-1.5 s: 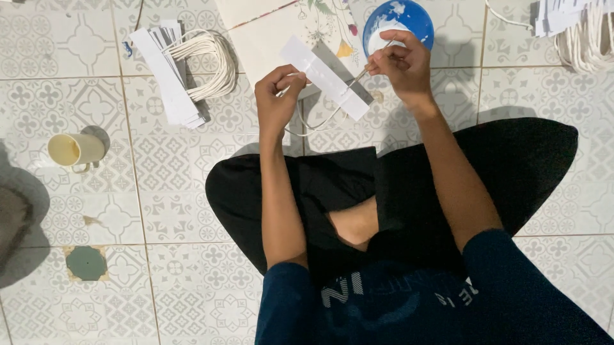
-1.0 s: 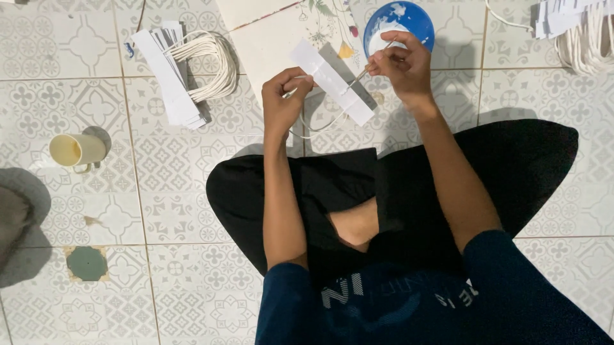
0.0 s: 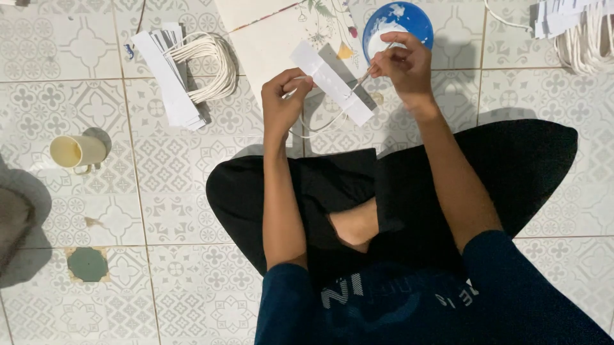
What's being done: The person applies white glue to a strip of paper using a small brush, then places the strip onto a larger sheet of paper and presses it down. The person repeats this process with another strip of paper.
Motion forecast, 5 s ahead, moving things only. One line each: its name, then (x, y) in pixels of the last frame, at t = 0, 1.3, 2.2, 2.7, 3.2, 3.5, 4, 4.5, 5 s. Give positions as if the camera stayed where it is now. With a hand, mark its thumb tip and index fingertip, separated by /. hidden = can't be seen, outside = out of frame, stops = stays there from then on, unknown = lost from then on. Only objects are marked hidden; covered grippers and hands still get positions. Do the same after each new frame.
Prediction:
white paper strip with cord handle: (332, 82) (327, 81) (331, 83) (336, 86) (336, 86) (337, 87) (344, 91) (348, 94) (344, 92)
left hand: (307, 84)/(309, 77) (303, 82)/(305, 75) (309, 84)/(310, 77) (312, 85)/(313, 79) (315, 84)/(313, 80) (315, 84)/(315, 79) (324, 87)/(325, 82) (328, 91)/(330, 81) (324, 88)/(325, 82)

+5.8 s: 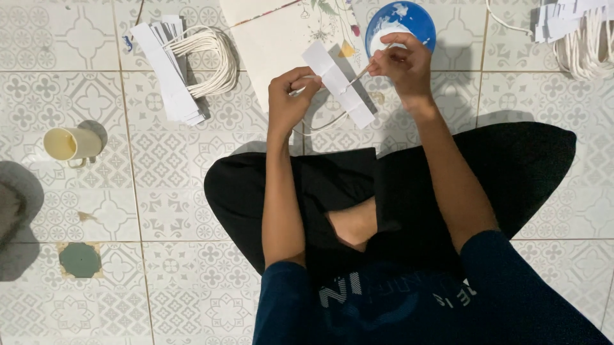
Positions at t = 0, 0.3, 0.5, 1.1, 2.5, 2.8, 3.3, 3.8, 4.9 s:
white paper strip with cord handle: (338, 83) (335, 82) (334, 80) (329, 78) (324, 75) (325, 75) (327, 77) (330, 79) (316, 52)
thin glue brush: (373, 64) (373, 65) (372, 67) (372, 67) (377, 71) (375, 72) (374, 71) (373, 68) (425, 33)
left hand: (317, 82)/(318, 77) (314, 81)/(314, 75) (311, 81)/(310, 73) (307, 78)/(307, 72) (300, 76)/(302, 69) (302, 76)/(303, 69) (304, 77)/(306, 69) (308, 78)/(308, 71) (285, 62)/(286, 60)
right hand: (375, 57)/(382, 42) (374, 59)/(381, 43) (374, 60)/(379, 43) (373, 62)/(378, 43) (381, 65)/(383, 43) (379, 66)/(380, 45) (377, 67)/(380, 43) (376, 64)/(380, 40) (401, 44)/(397, 43)

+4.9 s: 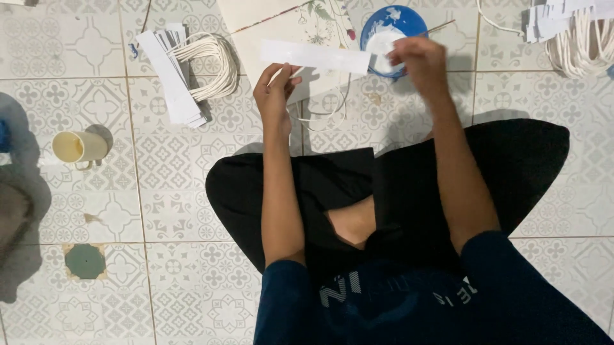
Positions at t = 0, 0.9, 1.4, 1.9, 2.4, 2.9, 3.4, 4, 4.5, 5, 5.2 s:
white paper strip with cord handle: (316, 57) (478, 6) (487, 2) (497, 12) (493, 22) (468, 23) (471, 24) (467, 23) (468, 19) (473, 17) (474, 17)
thin glue brush: (422, 35) (444, 36) stops
floral paper bag: (288, 34) (294, 44) (306, 50) (319, 80) (311, 55) (305, 51) (307, 50) (307, 48) (306, 44) (316, 40) (319, 40)
left hand: (286, 67)/(287, 65) (282, 100)/(249, 91) (276, 107)/(271, 107) (280, 108)/(276, 102) (284, 119)/(293, 89) (289, 106)/(296, 91) (290, 107)/(293, 93) (292, 117)/(304, 107) (297, 118)/(310, 109) (302, 117)/(319, 104) (313, 100)/(318, 93)
right hand: (399, 47)/(395, 47) (480, 19)/(471, 16) (491, 14)/(481, 9) (507, 10)/(496, 6) (505, 6)/(497, 2) (482, 12)/(470, 10) (487, 15)/(474, 10) (482, 14)/(471, 10) (482, 15)/(469, 13) (490, 13)/(477, 11) (489, 16)/(475, 13)

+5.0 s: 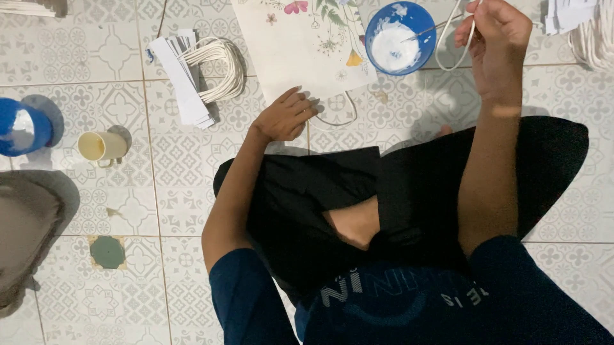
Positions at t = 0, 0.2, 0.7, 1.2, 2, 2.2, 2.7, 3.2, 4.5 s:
white paper strip with cord handle: (463, 13) (465, 14) (466, 17) (423, 23) (304, 160) (312, 139) (326, 114) (319, 103) (328, 96)
floral paper bag: (303, 45) (304, 45) (303, 40) (297, 43) (299, 56) (299, 57) (298, 57) (298, 56) (305, 55)
left hand: (303, 119)/(318, 106) (312, 102)/(316, 95) (295, 85)/(296, 72) (285, 85)/(281, 73) (284, 89)/(279, 80) (286, 89)/(282, 77) (293, 95)/(294, 83) (294, 86)/(290, 84) (304, 101)/(300, 94)
right hand: (480, 9)/(468, 7) (479, 11)/(467, 9) (479, 11)/(469, 9) (425, 48)/(422, 43) (321, 185)/(320, 186) (325, 167)/(320, 169) (328, 136)/(335, 141) (318, 120)/(332, 129) (353, 111)/(359, 117)

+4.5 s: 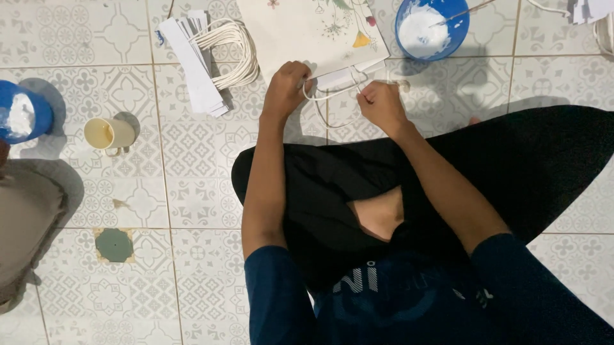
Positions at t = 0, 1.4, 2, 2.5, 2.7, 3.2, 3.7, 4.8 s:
white paper strip with cord handle: (336, 79) (332, 90) (331, 89) (328, 81) (329, 81) (329, 83) (329, 82) (332, 91)
left hand: (311, 84)/(307, 76) (305, 102)/(307, 76) (299, 101)/(306, 86) (294, 82)/(299, 79) (294, 83)/(298, 80) (297, 88)/(299, 84) (298, 92)/(298, 87) (303, 101)/(313, 99)
right hand: (361, 95)/(367, 102) (363, 94)/(364, 98) (356, 98)/(360, 95) (366, 92)/(366, 89) (354, 104)/(362, 101) (355, 101)/(361, 100) (363, 97)/(364, 100) (341, 131)/(343, 124)

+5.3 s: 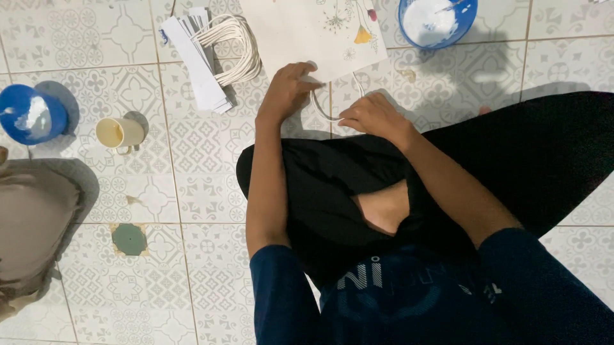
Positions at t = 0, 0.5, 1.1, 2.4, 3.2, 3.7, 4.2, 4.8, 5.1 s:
left hand: (303, 94)/(321, 84) (301, 88)/(301, 77) (290, 86)/(295, 67) (310, 77)/(293, 66) (313, 79)/(294, 70) (308, 89)/(293, 71) (316, 88)/(293, 71) (339, 85)/(351, 66) (339, 85)/(350, 69)
right hand: (343, 122)/(345, 117) (314, 97)/(308, 78) (292, 118)/(294, 107) (309, 104)/(309, 82) (333, 89)/(340, 59) (302, 98)/(306, 70) (335, 86)/(341, 58) (349, 89)/(352, 64) (348, 70)/(352, 45)

